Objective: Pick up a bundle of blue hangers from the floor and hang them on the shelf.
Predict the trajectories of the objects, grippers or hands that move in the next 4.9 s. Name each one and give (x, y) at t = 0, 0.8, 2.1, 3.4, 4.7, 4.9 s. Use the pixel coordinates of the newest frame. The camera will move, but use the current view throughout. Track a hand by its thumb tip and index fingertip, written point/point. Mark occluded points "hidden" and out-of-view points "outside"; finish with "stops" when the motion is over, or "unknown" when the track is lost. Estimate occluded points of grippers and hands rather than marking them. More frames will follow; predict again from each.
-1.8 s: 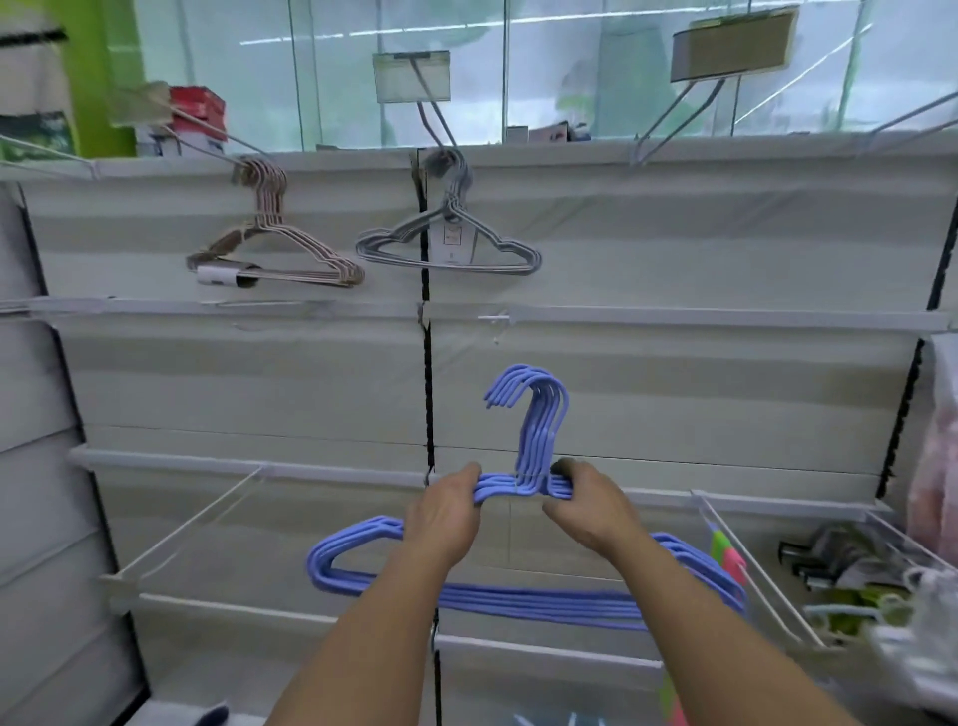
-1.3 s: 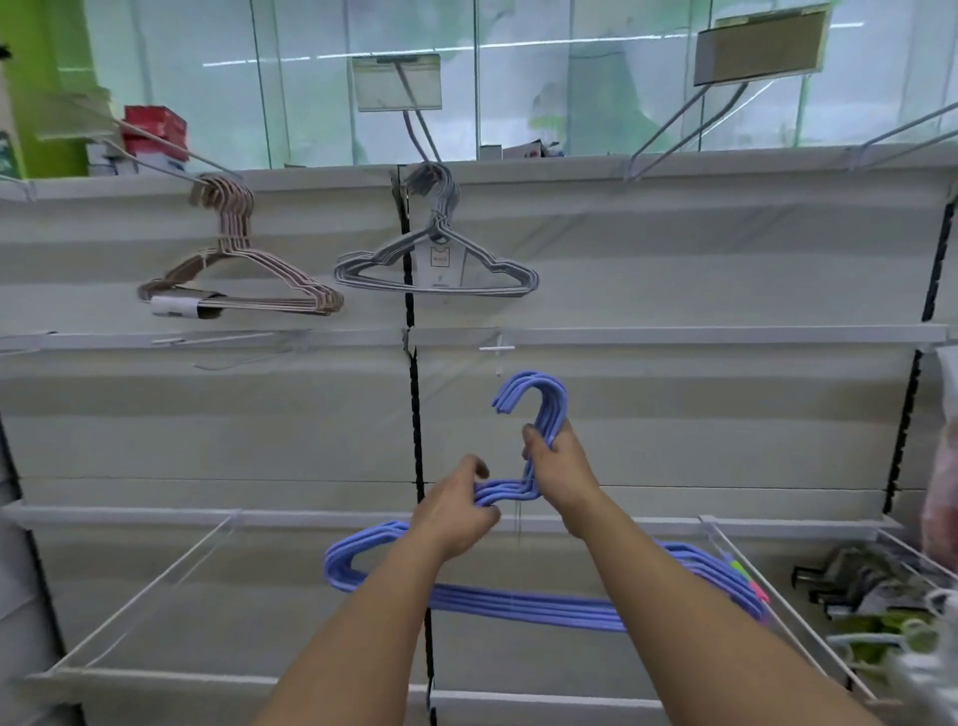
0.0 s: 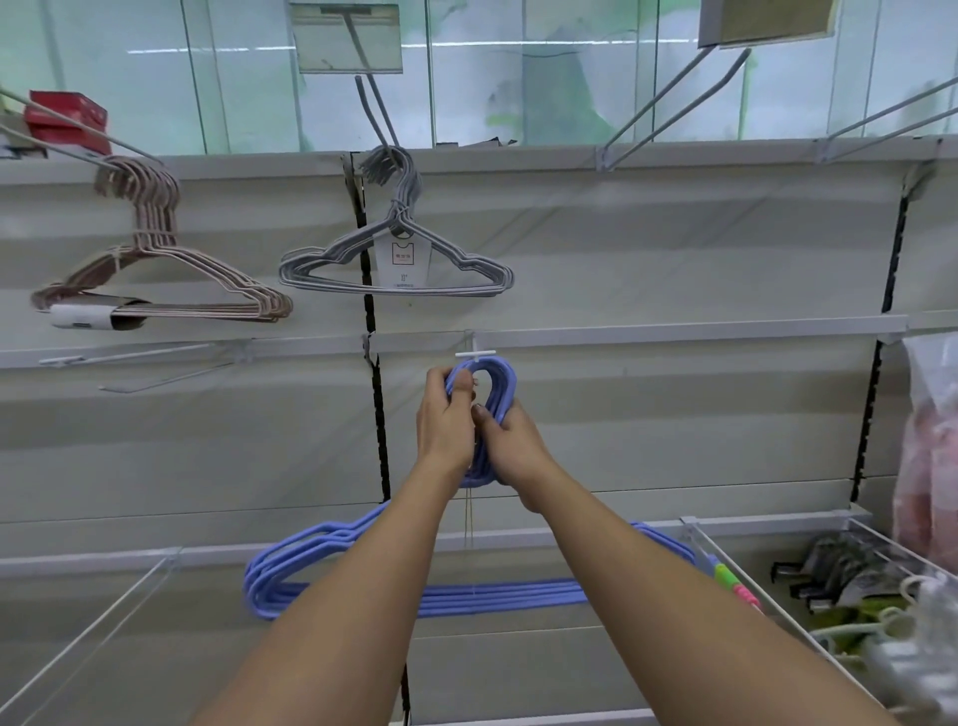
bundle of blue hangers without a label: (476, 509) (485, 495) (482, 444) (485, 455) hidden hidden
left hand: (461, 368)/(471, 374) (464, 452)/(458, 440) (473, 425)/(465, 418) (552, 648)/(525, 618) outside unknown
right hand: (474, 401)/(473, 409) (487, 452)/(494, 461) (486, 416)/(496, 428) (628, 690)/(640, 657) unknown

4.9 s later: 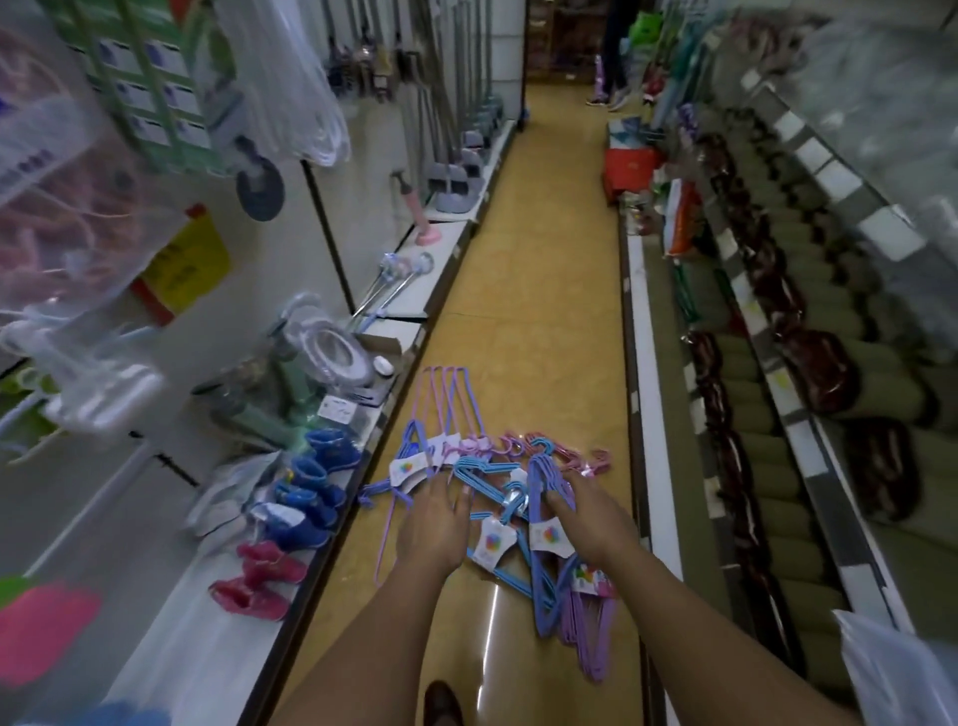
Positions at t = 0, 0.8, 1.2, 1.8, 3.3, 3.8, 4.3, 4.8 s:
bundle of blue hangers with a white label: (551, 534) (551, 534) (551, 534) (556, 532) (533, 435) (447, 398) (350, 436) (171, 648)
left hand: (463, 483)/(450, 472) (531, 480)/(519, 473) (549, 515)/(543, 513) (557, 539)/(560, 521) (494, 433)/(495, 393) (399, 384)/(406, 380) (281, 452)/(285, 438) outside/(44, 718)
right hand: (549, 486)/(563, 467) (599, 485)/(609, 481) (592, 524)/(597, 525) (565, 544)/(579, 542) (553, 431)/(552, 421) (461, 382)/(468, 360) (381, 377)/(357, 366) (187, 554)/(168, 551)

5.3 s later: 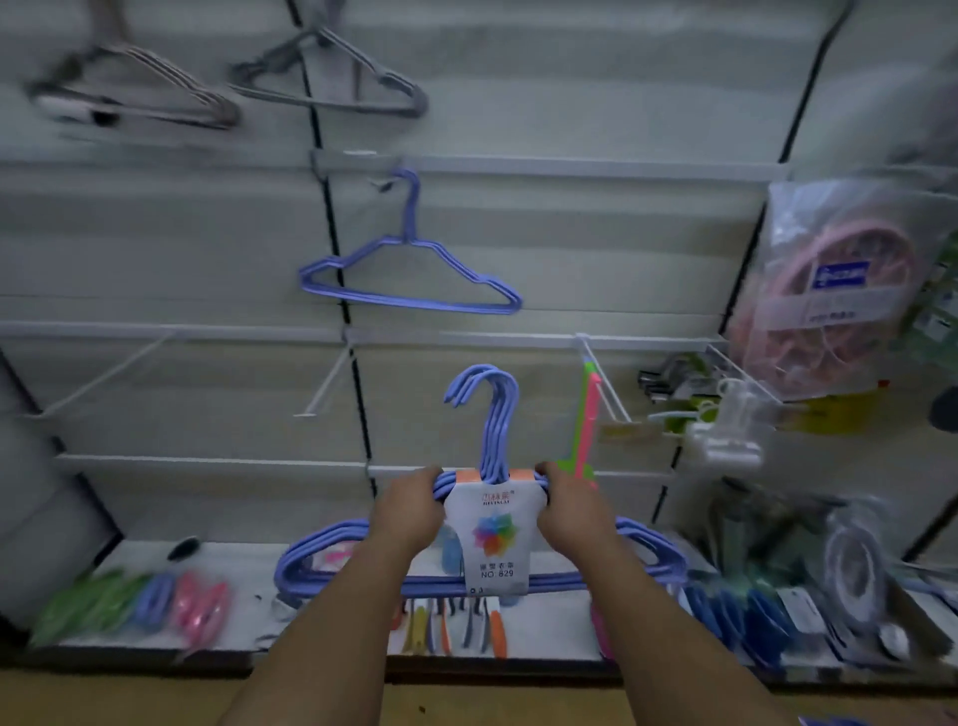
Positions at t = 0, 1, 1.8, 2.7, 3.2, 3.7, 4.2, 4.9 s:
bundle of blue hangers with a white label: (495, 528) (393, 339) (391, 297) (392, 290) (403, 277) (413, 271) (413, 276) (402, 276)
left hand: (426, 496)/(439, 494) (357, 305)/(358, 295) (354, 271)/(366, 249) (362, 196)/(348, 191) (392, 245)/(385, 245) (401, 247)/(393, 244) (395, 251)/(382, 233) (410, 321)/(395, 302)
right hand: (549, 499)/(536, 471) (399, 294)/(415, 302) (396, 259)/(415, 258) (401, 251)/(416, 259) (411, 242)/(427, 259) (416, 242)/(435, 245) (428, 260)/(448, 241) (455, 330)/(471, 315)

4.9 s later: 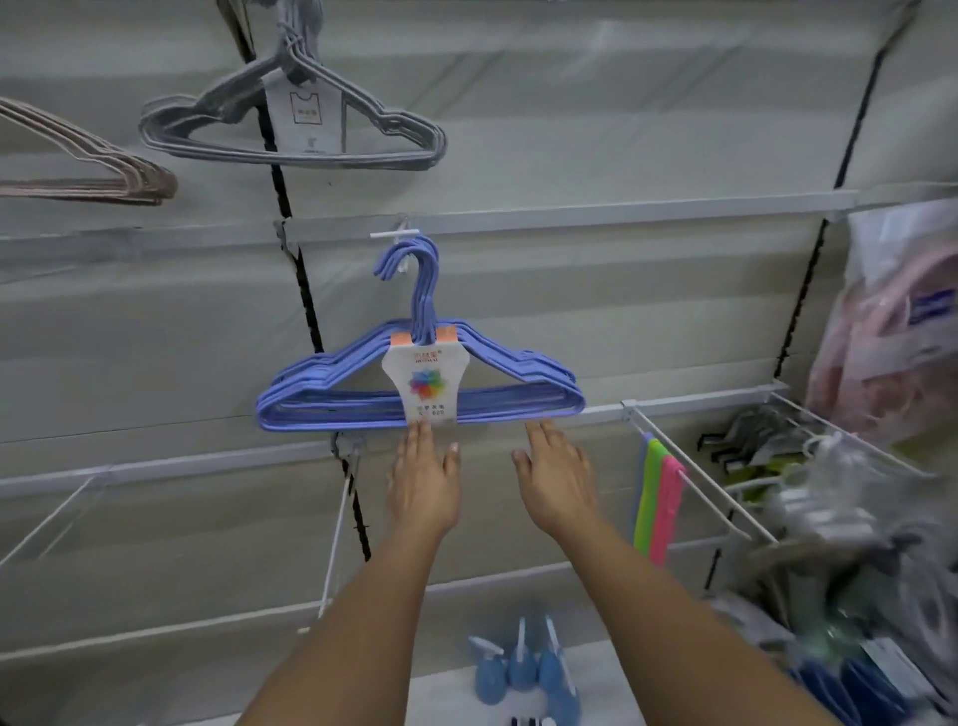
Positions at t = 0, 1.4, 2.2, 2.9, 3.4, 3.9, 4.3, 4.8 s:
left hand: (449, 441)/(419, 413) outside outside outside outside outside outside outside
right hand: (518, 447)/(529, 418) outside outside outside outside outside outside outside

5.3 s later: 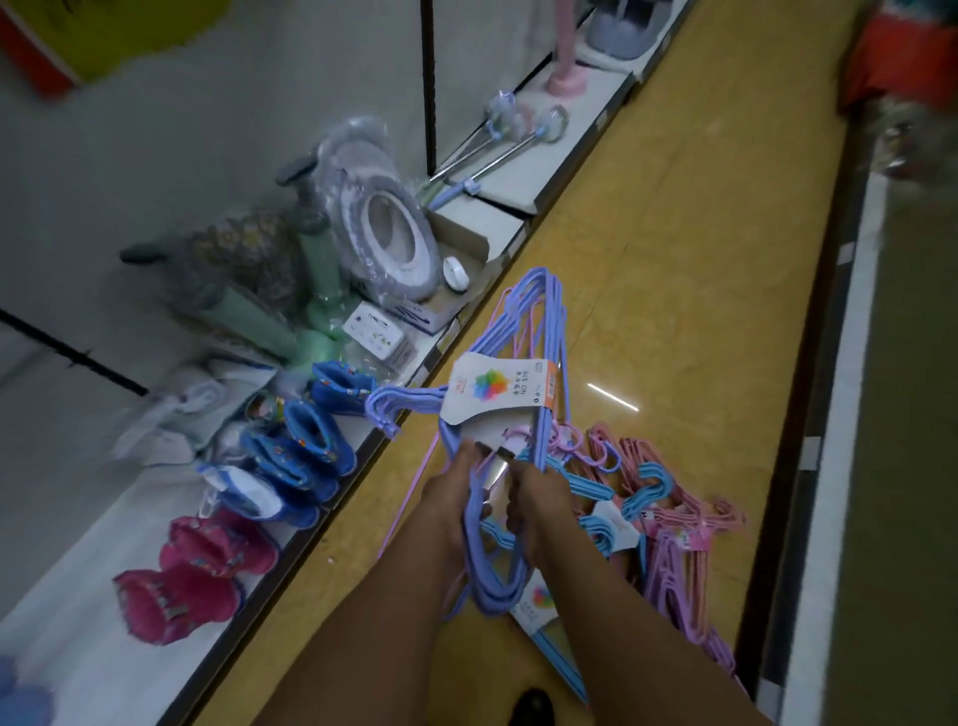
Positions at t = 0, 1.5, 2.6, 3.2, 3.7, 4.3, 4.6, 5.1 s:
bundle of blue hangers with a white label: (497, 386) outside hidden hidden hidden hidden hidden hidden
right hand: (509, 470)/(522, 481) outside unknown

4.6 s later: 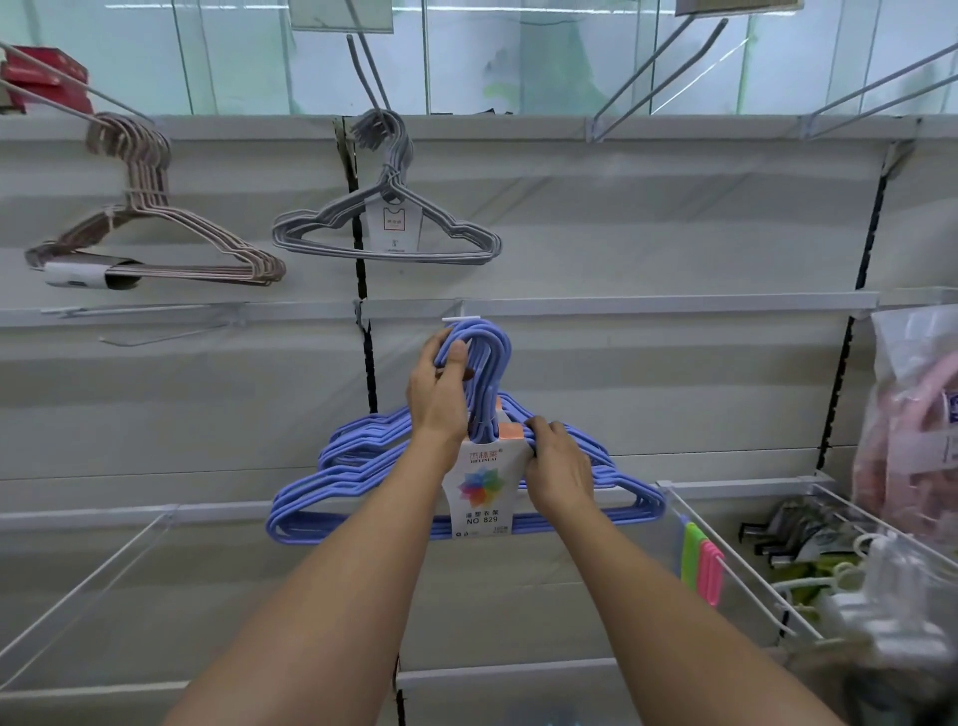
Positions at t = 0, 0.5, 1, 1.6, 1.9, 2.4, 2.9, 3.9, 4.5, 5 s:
bundle of blue hangers with a white label: (482, 484) (476, 505) (471, 509) (477, 493) (473, 484) (469, 470) (469, 460) (472, 462) (462, 461) (462, 461)
left hand: (453, 340)/(460, 331) (462, 356)/(470, 355) (466, 354)/(464, 352) (450, 336)/(455, 341) (450, 349)/(447, 348) (454, 416)/(453, 406) (453, 404)/(448, 401) (447, 452)/(414, 432) (548, 610)/(520, 600) outside
right hand: (535, 447)/(525, 422) (484, 444)/(490, 417) (491, 360)/(479, 368) (480, 336)/(468, 349) (473, 364)/(469, 382) (481, 425)/(490, 413) (477, 410)/(499, 399) (525, 458)/(542, 427) (662, 643)/(677, 624) outside

